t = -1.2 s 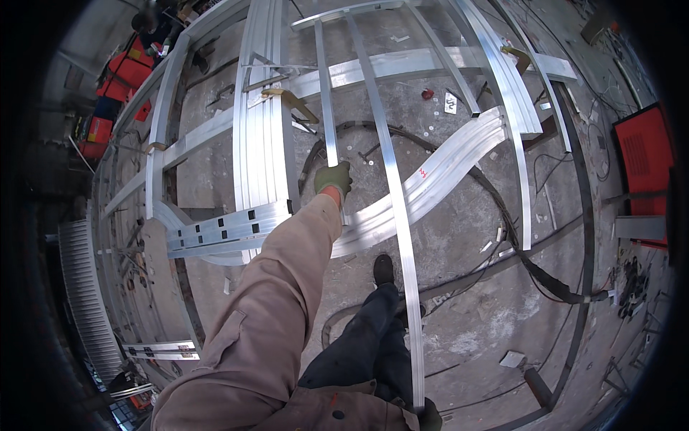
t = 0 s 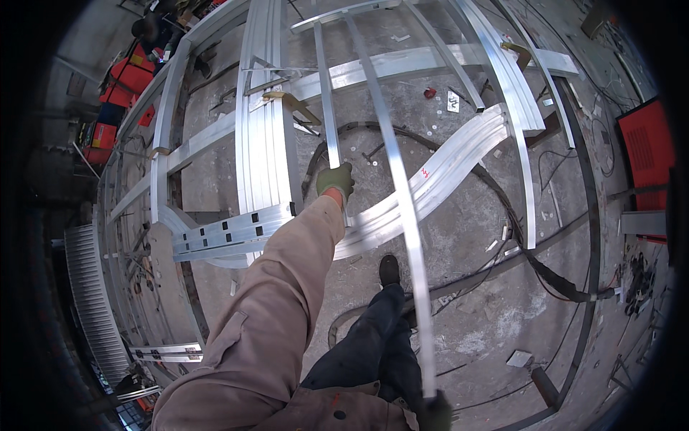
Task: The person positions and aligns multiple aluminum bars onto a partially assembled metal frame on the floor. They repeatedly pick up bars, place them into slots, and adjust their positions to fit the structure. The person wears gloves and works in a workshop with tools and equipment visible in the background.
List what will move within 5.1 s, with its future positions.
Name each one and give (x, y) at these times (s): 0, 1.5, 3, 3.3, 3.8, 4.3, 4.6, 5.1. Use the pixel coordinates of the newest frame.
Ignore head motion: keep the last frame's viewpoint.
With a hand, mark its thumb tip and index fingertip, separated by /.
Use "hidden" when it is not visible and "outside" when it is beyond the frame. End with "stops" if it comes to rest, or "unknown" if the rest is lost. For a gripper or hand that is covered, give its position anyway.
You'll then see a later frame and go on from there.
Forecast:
long aluminum square bar: (402, 183) (395, 182) (385, 154) (384, 155) (390, 128) (379, 81) (376, 98) (373, 90)
long aluminum square bar: (514, 111) (514, 111) (514, 111) (514, 111) (514, 111) (514, 111) (514, 111) (505, 85)
left hand: (353, 162)/(351, 169) (352, 162)/(349, 167) (352, 163)/(349, 169) (352, 163)/(349, 168) (351, 166)/(351, 171) (355, 171)/(354, 182) (351, 175)/(350, 186) (351, 175)/(351, 188)
right hand: (421, 395)/(431, 391) (405, 389)/(421, 382) (395, 350)/(414, 354) (397, 349)/(413, 353) (404, 300)/(421, 300) (390, 186)/(408, 177) (387, 173)/(407, 165) (522, 155)/(524, 168)

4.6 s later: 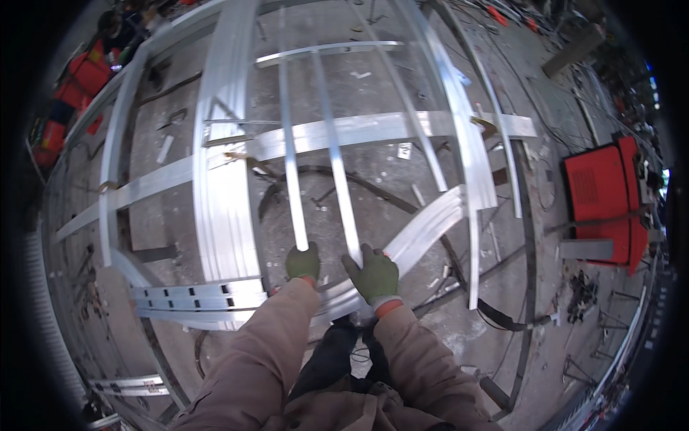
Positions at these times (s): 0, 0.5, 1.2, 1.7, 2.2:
long aluminum square bar: (466, 159) (458, 139) (392, 175) (398, 187) (396, 190)
right hand: (351, 256)/(368, 246) (470, 232)/(469, 238) (447, 344)/(447, 353) (438, 369)/(438, 378) (431, 376)/(434, 379)

